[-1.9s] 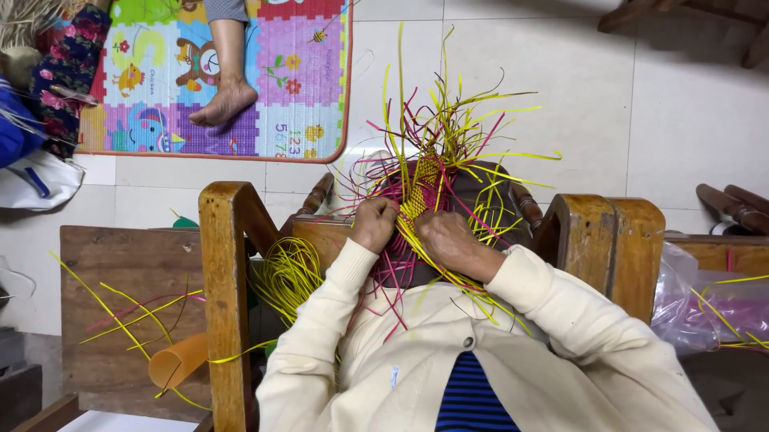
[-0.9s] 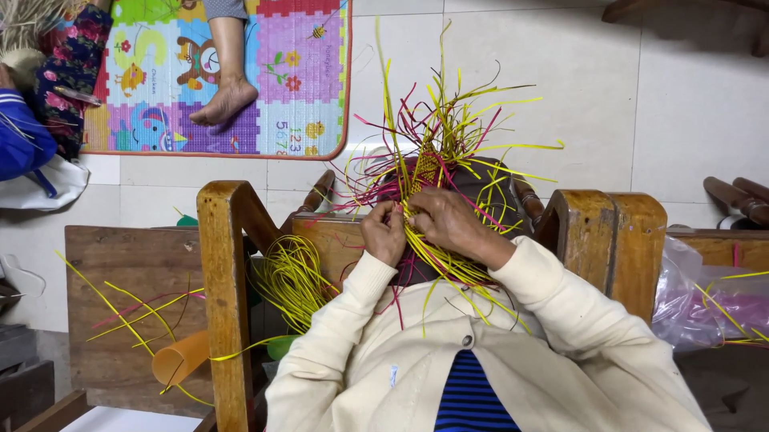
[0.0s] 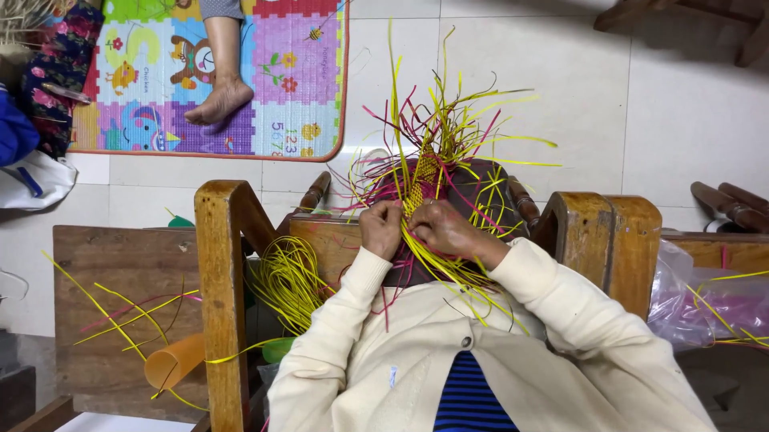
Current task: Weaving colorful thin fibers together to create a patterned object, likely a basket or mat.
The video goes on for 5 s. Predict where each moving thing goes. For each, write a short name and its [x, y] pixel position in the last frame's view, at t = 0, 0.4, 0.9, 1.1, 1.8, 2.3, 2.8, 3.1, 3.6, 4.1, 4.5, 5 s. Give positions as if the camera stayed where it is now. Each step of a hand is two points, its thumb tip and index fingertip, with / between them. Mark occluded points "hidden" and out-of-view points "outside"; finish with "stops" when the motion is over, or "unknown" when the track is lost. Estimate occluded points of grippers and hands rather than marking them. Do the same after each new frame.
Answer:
yellow and pink woven basket: [418, 192] [420, 192] [420, 193] [418, 193] [411, 202] [414, 211] [416, 219] [416, 216] [416, 214] [421, 229] [422, 220] [425, 221]
left hand: [397, 204]/[403, 209] [410, 202]/[410, 203] [402, 197]/[403, 198] [399, 201]/[401, 197] [389, 221]/[389, 225] [405, 235]/[392, 231] [414, 244]/[385, 237] [414, 243]/[383, 235] [412, 239]/[386, 222] [367, 222]/[365, 213] [398, 221]/[401, 224] [400, 224]/[407, 222]
right hand: [414, 233]/[409, 232] [420, 212]/[418, 209] [411, 229]/[416, 229] [408, 234]/[421, 234] [412, 264]/[419, 256] [409, 283]/[429, 274] [418, 294]/[429, 280] [416, 291]/[428, 277] [418, 287]/[428, 271] [423, 228]/[428, 224] [417, 210]/[405, 181] [416, 221]/[407, 197]

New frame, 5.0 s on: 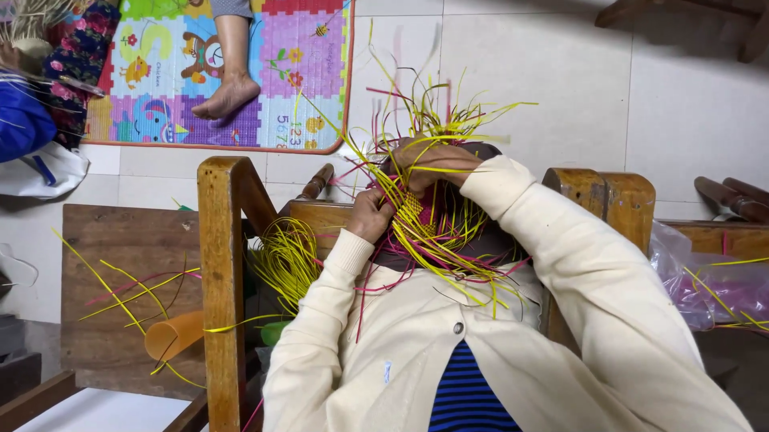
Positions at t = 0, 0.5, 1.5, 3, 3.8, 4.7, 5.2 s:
left hand: [398, 201]/[406, 199] [392, 201]/[399, 203] [392, 205]/[401, 203] [410, 227]/[404, 215] [411, 234]/[410, 216] [396, 256]/[394, 241] [155, 253]/[146, 247]
right hand: [414, 198]/[406, 175] [416, 188]/[411, 183] [407, 201]/[389, 182] [411, 265]/[422, 254] [412, 265]/[420, 256] [414, 267]/[426, 257] [412, 272]/[429, 259]

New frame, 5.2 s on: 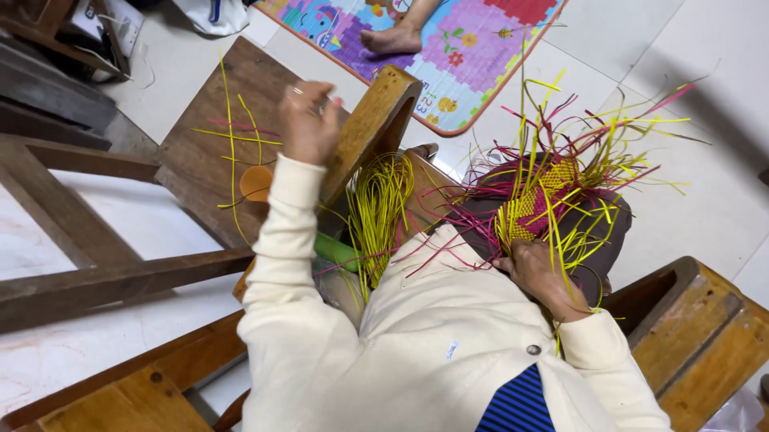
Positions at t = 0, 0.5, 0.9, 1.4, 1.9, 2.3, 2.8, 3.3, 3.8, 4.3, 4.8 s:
yellow and pink woven basket: [537, 204] [533, 202] [530, 201] [531, 200] [538, 201] [547, 191] [538, 195] [529, 190] stops
short pink fiber strip: [238, 130] [238, 130] [238, 130] [273, 115] [453, 209] [486, 232] [454, 211] [484, 238] hidden hidden hidden
curved yellow fiber strip: [256, 130] [256, 130] [256, 130] [256, 130] [256, 130] [256, 130] [256, 130] [256, 130] [256, 130] [246, 116] [265, 138]
left hand: [337, 100]/[334, 91] [303, 139]/[296, 132] [294, 141]/[291, 139] [282, 111]/[281, 108] [457, 205]/[462, 208] [478, 230]/[490, 235] [442, 210]/[450, 215] [482, 234]/[484, 239] [322, 87]/[316, 70] [278, 117]/[245, 126] [260, 131]/[267, 131]
right hand: [496, 262]/[517, 262] [490, 261]/[512, 261] [487, 261]/[510, 261] [488, 259]/[512, 261] [502, 232]/[509, 220] [507, 233]/[499, 232] [566, 212]/[567, 216] [485, 235]/[485, 231] [513, 225]/[510, 226] [500, 230]/[500, 231] [497, 231]/[498, 231]

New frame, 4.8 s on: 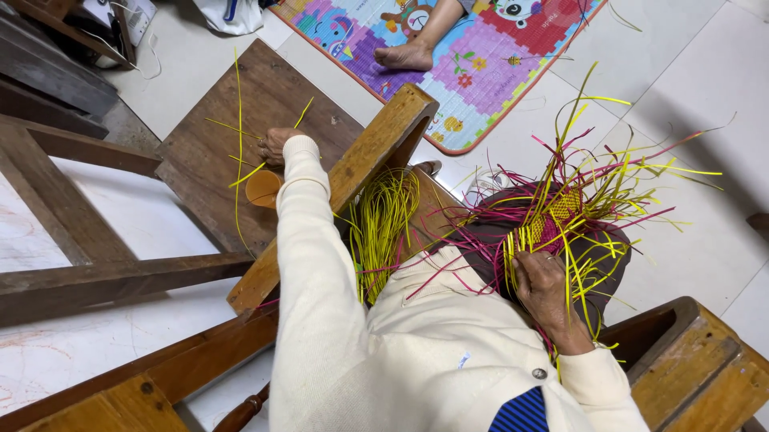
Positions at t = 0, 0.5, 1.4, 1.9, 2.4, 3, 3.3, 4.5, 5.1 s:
curved yellow fiber strip: [278, 144] [282, 140] [290, 140] [306, 128] [296, 131] [244, 106] [241, 115] stops
straight yellow fiber strip: [252, 134] [252, 134] [252, 134] [252, 134] [252, 134] [224, 88] [204, 45] [622, 266] [582, 262]
left hand: [277, 139]/[283, 139] [283, 136]/[285, 135] [221, 148]/[210, 138] [313, 137]/[314, 135] [304, 142]/[305, 139] [240, 85]/[234, 82] [211, 37]/[203, 32] [440, 216]/[439, 217] [553, 246]/[563, 233]
right hand: [515, 261]/[516, 262] [513, 265]/[514, 263] [513, 265]/[513, 263] [512, 265]/[513, 262] [512, 265]/[513, 262] [515, 263]/[515, 265] [516, 263]/[517, 256] [571, 242]/[565, 249] [538, 256]/[533, 264]

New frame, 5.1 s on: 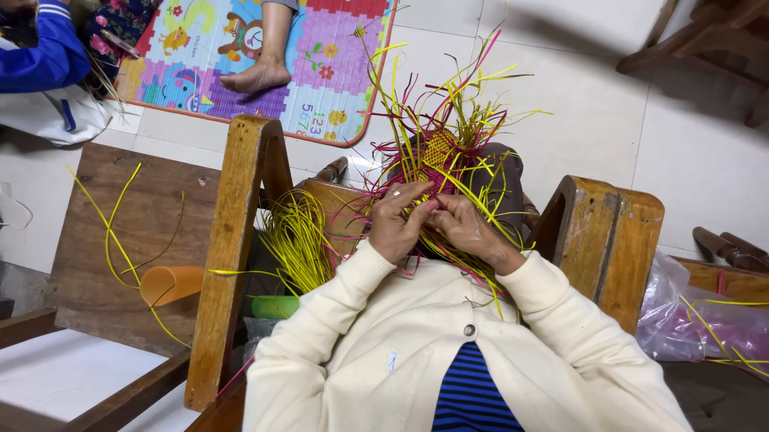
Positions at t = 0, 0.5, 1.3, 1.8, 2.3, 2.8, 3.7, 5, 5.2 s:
straight yellow fiber strip: [471, 196] [491, 187] [461, 195] [490, 194] [483, 196] [477, 202] stops
left hand: [429, 201]/[430, 186] [377, 169]/[384, 171] [400, 172]/[408, 185] [425, 199]/[416, 211] [421, 208]/[427, 214] [403, 216]/[404, 205] [444, 215]/[445, 209] [410, 198]/[411, 198] [413, 196]/[415, 197]
right hand: [431, 212]/[430, 222] [442, 195]/[444, 199] [456, 185]/[455, 187] [437, 199]/[432, 185] [451, 180]/[456, 190] [432, 197]/[439, 204] [425, 246]/[413, 211] [419, 204]/[418, 199] [415, 202]/[415, 199]

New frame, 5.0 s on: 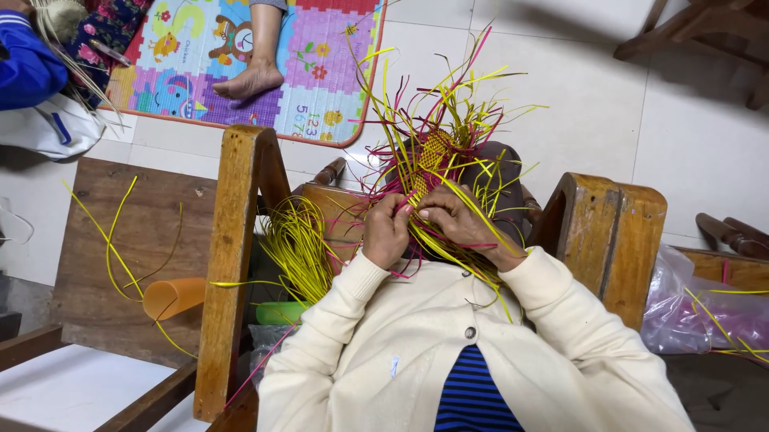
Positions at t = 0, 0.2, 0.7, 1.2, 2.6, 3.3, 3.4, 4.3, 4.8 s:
straight yellow fiber strip: [472, 210] [469, 204] [492, 180] [495, 178] [504, 152] [444, 207] [425, 213] [475, 192] [482, 191]
left hand: [407, 205]/[409, 205] [410, 203]/[412, 204] [408, 204]/[416, 214] [423, 208]/[431, 214] [388, 208]/[398, 194] [396, 193]/[397, 197] [397, 196]/[398, 198] [393, 203]/[398, 207] [398, 210]/[401, 213]
right hand: [417, 211]/[416, 207] [413, 209]/[412, 206] [422, 184]/[422, 187] [421, 183]/[418, 186] [442, 177]/[445, 179] [431, 186]/[425, 189] [421, 185]/[419, 190] [413, 196]/[414, 199] [416, 190]/[420, 194]

